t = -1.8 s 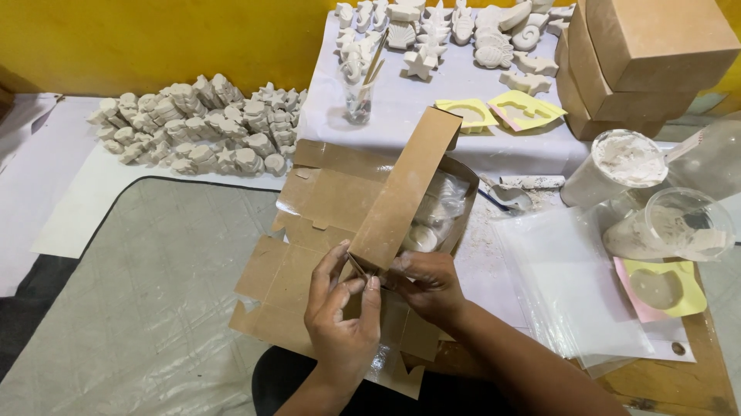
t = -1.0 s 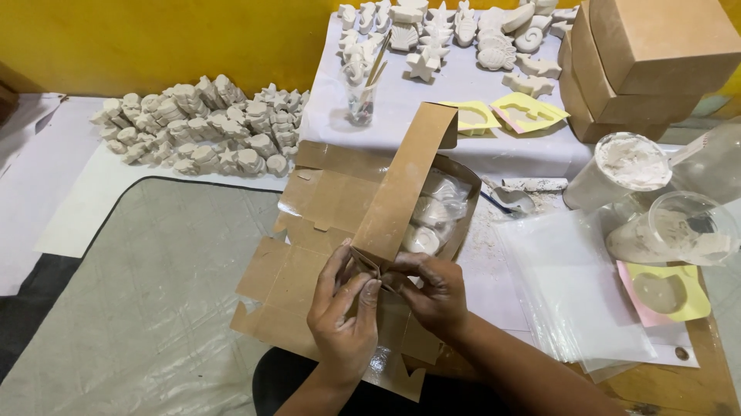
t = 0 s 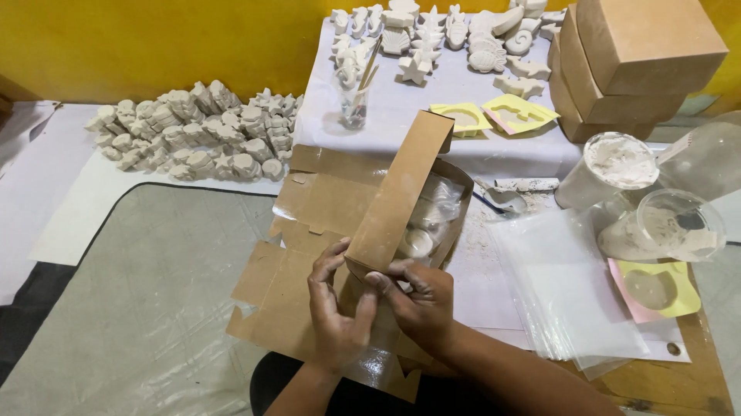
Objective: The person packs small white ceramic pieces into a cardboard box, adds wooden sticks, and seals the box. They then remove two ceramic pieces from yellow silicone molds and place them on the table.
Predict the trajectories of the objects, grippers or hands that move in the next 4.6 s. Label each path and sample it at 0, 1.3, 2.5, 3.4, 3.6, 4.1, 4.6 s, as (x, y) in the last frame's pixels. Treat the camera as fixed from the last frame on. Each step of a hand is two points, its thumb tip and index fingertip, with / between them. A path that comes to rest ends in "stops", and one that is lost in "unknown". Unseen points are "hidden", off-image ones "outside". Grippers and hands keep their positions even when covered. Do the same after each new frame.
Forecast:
brown cardboard box: (409, 205) (395, 199) (401, 217) (400, 223) stops
left hand: (372, 287)/(345, 259) (326, 203)/(323, 179) (318, 226)/(328, 192) (343, 231)/(329, 202) (348, 238)/(318, 214) (351, 239)/(326, 233) (360, 230)/(330, 220)
right hand: (371, 277)/(376, 279) (471, 231)/(472, 226) (481, 206)/(466, 171) (475, 223)/(466, 197) (463, 227)/(468, 200) (457, 231)/(475, 203) (421, 222)/(452, 206)

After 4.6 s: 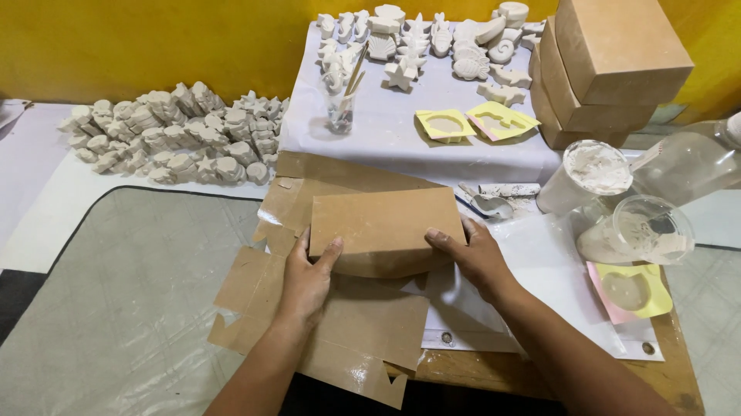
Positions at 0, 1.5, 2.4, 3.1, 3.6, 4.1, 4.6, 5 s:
brown cardboard box: (386, 230) (364, 210) (372, 202) (372, 204) (612, 14) (649, 2) stops
left hand: (346, 237)/(316, 226) (313, 166)/(274, 160) (314, 167)/(320, 169) (331, 178)/(353, 167) (428, 146)/(438, 140) (444, 209)/(422, 183) (440, 207)/(421, 187) (443, 211)/(423, 189)
right hand: (407, 228)/(438, 212) (414, 231)/(421, 227) (383, 264)/(460, 214) (408, 226)/(413, 189) (666, 11)/outside (701, 1)/(714, 20) outside/(702, 18) outside

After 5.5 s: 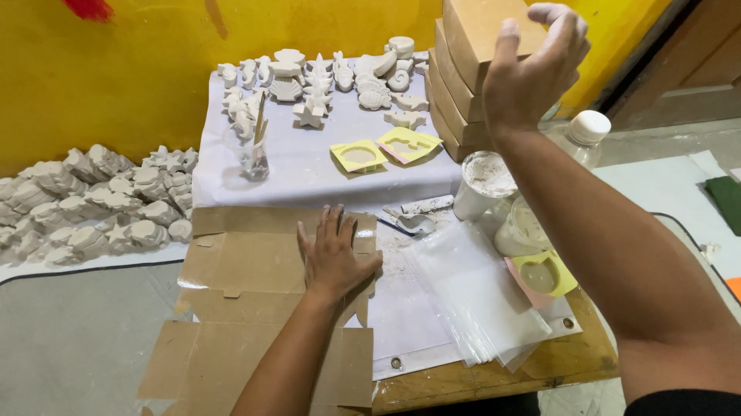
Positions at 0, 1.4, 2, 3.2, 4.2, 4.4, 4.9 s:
yellow silicone shell mold: (358, 156) (344, 193) (341, 205) (342, 216) (345, 214) stops
white ceramic shell piece: (358, 156) (344, 195) (342, 207) (342, 219) (345, 217) stops
left hand: (380, 255)/(354, 221) (311, 195)/(317, 191) (318, 195)/(324, 203) (320, 190)/(329, 198) (316, 188)/(327, 197) (319, 189)/(326, 200) (323, 192)/(329, 204)
right hand: (513, 26)/(530, 20) (366, 185)/(365, 195) (356, 186)/(357, 200) (354, 197)/(351, 202) (362, 195)/(359, 203) stops

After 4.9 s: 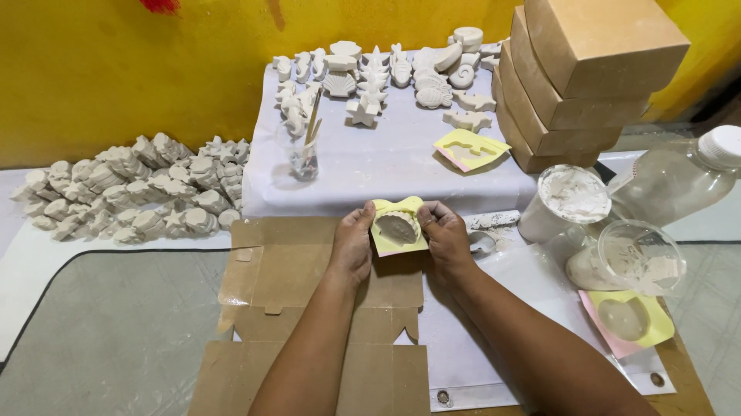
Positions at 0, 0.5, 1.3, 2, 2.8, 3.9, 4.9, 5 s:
yellow silicone shell mold: (397, 225) (398, 225) (401, 214) (378, 209) (385, 214) (399, 198) (400, 192) (405, 189)
white ceramic shell piece: (397, 228) (396, 230) (396, 223) (380, 225) (379, 224) (389, 209) (385, 220) (383, 219)
left hand: (374, 199)/(380, 213) (371, 199)/(380, 211) (403, 204)/(403, 210) (363, 201)/(376, 196) (354, 201)/(364, 196) (420, 216)/(371, 186) (376, 204)/(370, 195) (378, 205)/(375, 196)
right hand: (418, 203)/(412, 211) (420, 203)/(414, 209) (420, 203)/(418, 203) (398, 216)/(409, 208) (409, 212)/(407, 217) (418, 206)/(415, 208) (426, 201)/(433, 195) (434, 199)/(439, 194)

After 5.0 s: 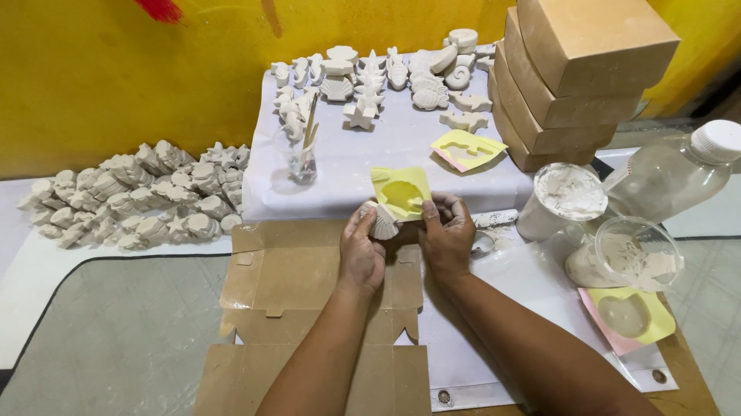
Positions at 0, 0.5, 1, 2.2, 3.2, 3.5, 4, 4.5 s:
yellow silicone shell mold: (401, 192) (423, 181) (397, 156) stops
white ceramic shell piece: (380, 222) (361, 214) (357, 211) (382, 209) (374, 204) (376, 204) (373, 204) (368, 200)
left hand: (374, 208)/(372, 199) (345, 202)/(350, 196) (340, 200)/(349, 194) (350, 203)/(390, 193) (349, 195)/(371, 184) (352, 201)/(373, 182) (348, 191)/(373, 172) (341, 196)/(360, 177)
right hand: (429, 200)/(435, 195) (443, 188)/(452, 184) (419, 157)/(420, 148) (392, 217)/(389, 211) (374, 258)/(362, 217) (377, 237)/(368, 197) (367, 250)/(355, 213) (371, 246)/(361, 214)

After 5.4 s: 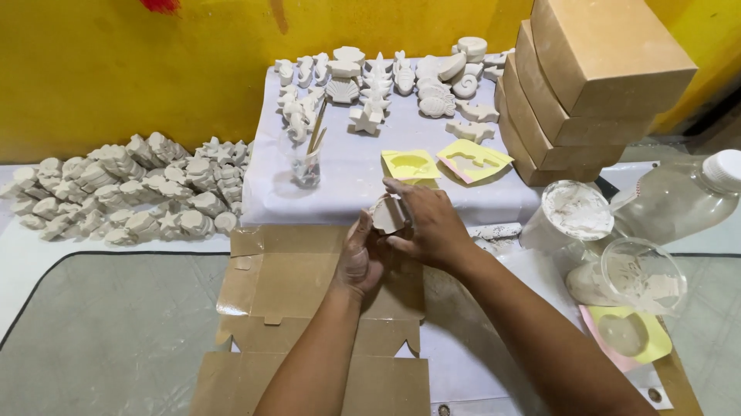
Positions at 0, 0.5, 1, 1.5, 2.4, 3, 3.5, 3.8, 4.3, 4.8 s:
white ceramic shell piece: (388, 215) (386, 213) (396, 208) (406, 190) (399, 118) (394, 114) (397, 108) (354, 74) hidden hidden
left hand: (367, 208)/(386, 196) (367, 209)/(385, 203) (375, 214)/(378, 201) (372, 211)/(380, 203) (410, 230)/(401, 223) (412, 228)/(405, 222) (411, 227)/(404, 222) (410, 228)/(404, 220) (407, 223)/(398, 217) (405, 222)/(398, 217)
right hand: (390, 242)/(388, 183) (391, 234)/(377, 190) (405, 228)/(396, 185) (407, 211)/(409, 170) (407, 131)/(403, 106) (403, 126)/(400, 102) (404, 121)/(408, 98) (347, 94)/(365, 77) (342, 103)/(340, 88) (343, 99)/(337, 90)

